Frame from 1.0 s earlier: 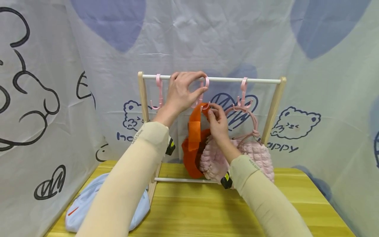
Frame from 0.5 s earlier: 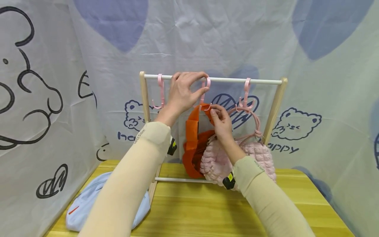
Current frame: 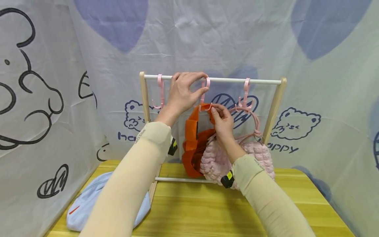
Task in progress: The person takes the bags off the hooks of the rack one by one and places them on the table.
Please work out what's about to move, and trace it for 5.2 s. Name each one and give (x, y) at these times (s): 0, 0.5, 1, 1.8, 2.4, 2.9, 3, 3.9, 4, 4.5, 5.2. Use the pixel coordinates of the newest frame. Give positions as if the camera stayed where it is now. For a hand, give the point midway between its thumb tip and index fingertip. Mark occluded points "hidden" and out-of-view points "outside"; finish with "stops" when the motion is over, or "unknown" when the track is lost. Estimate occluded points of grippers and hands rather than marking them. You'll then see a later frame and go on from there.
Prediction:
right hand: (209, 107) (211, 105) (211, 103) (212, 101) (213, 99) stops

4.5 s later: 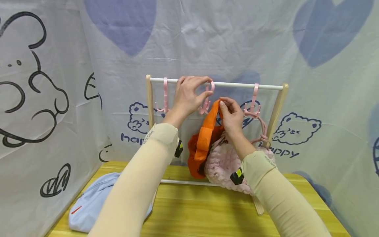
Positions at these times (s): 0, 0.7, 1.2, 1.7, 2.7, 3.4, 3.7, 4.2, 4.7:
orange waist bag: (200, 151) (200, 153) (202, 156) (203, 158) (203, 159) stops
left hand: (210, 88) (210, 88) (211, 88) (208, 88) (201, 112) (197, 148) (199, 160) (199, 168) (191, 168)
right hand: (218, 100) (219, 102) (221, 105) (219, 108) (216, 112) (216, 112) (215, 113) (215, 113) (214, 116)

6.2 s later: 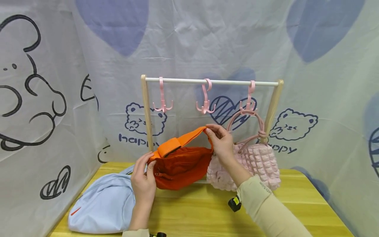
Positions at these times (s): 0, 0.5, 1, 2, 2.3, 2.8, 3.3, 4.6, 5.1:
orange waist bag: (181, 165) (171, 168) (169, 174) (175, 179) (178, 181) (189, 186) (200, 192) (201, 205) (201, 208)
left hand: (155, 155) (142, 153) (136, 153) (135, 152) (137, 152) (150, 155) (162, 161) (167, 177) (167, 181)
right hand: (204, 127) (197, 136) (191, 148) (206, 166) (212, 168) (223, 171) (233, 174) (231, 183) (229, 186)

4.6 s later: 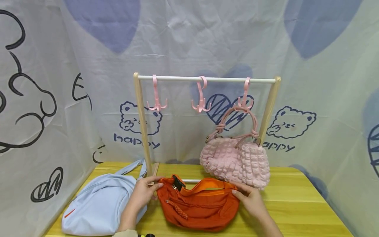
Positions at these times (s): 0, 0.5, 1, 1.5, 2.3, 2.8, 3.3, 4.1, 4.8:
orange waist bag: (198, 206) (197, 208) (198, 209) (198, 209) (198, 209) (204, 211) stops
left hand: (163, 177) (163, 182) (162, 186) (162, 186) (166, 177) (171, 172) (178, 167) (190, 157) (206, 139)
right hand: (228, 183) (227, 185) (227, 188) (227, 188) (226, 183) (228, 178) (234, 171) (247, 157) (255, 126)

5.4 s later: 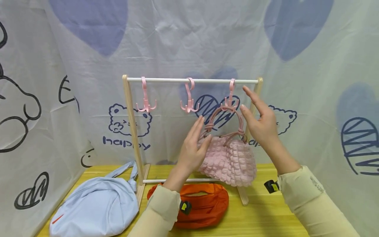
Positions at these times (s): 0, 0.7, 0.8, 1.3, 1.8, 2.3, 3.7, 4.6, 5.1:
left hand: (205, 126) (212, 114) (213, 114) (215, 110) (218, 111) (217, 111) (218, 111) (218, 107) (218, 106)
right hand: (239, 98) (232, 85) (232, 84) (228, 84) stops

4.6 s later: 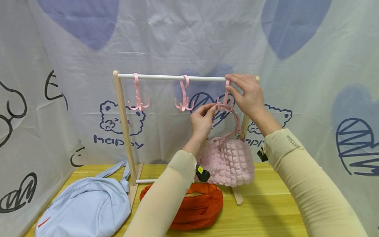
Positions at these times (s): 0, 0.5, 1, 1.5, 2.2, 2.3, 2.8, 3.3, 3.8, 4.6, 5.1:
left hand: (213, 106) (213, 104) (214, 102) (214, 101) (214, 99) (214, 99) (215, 98) (215, 98) (214, 99) (212, 100) (210, 99)

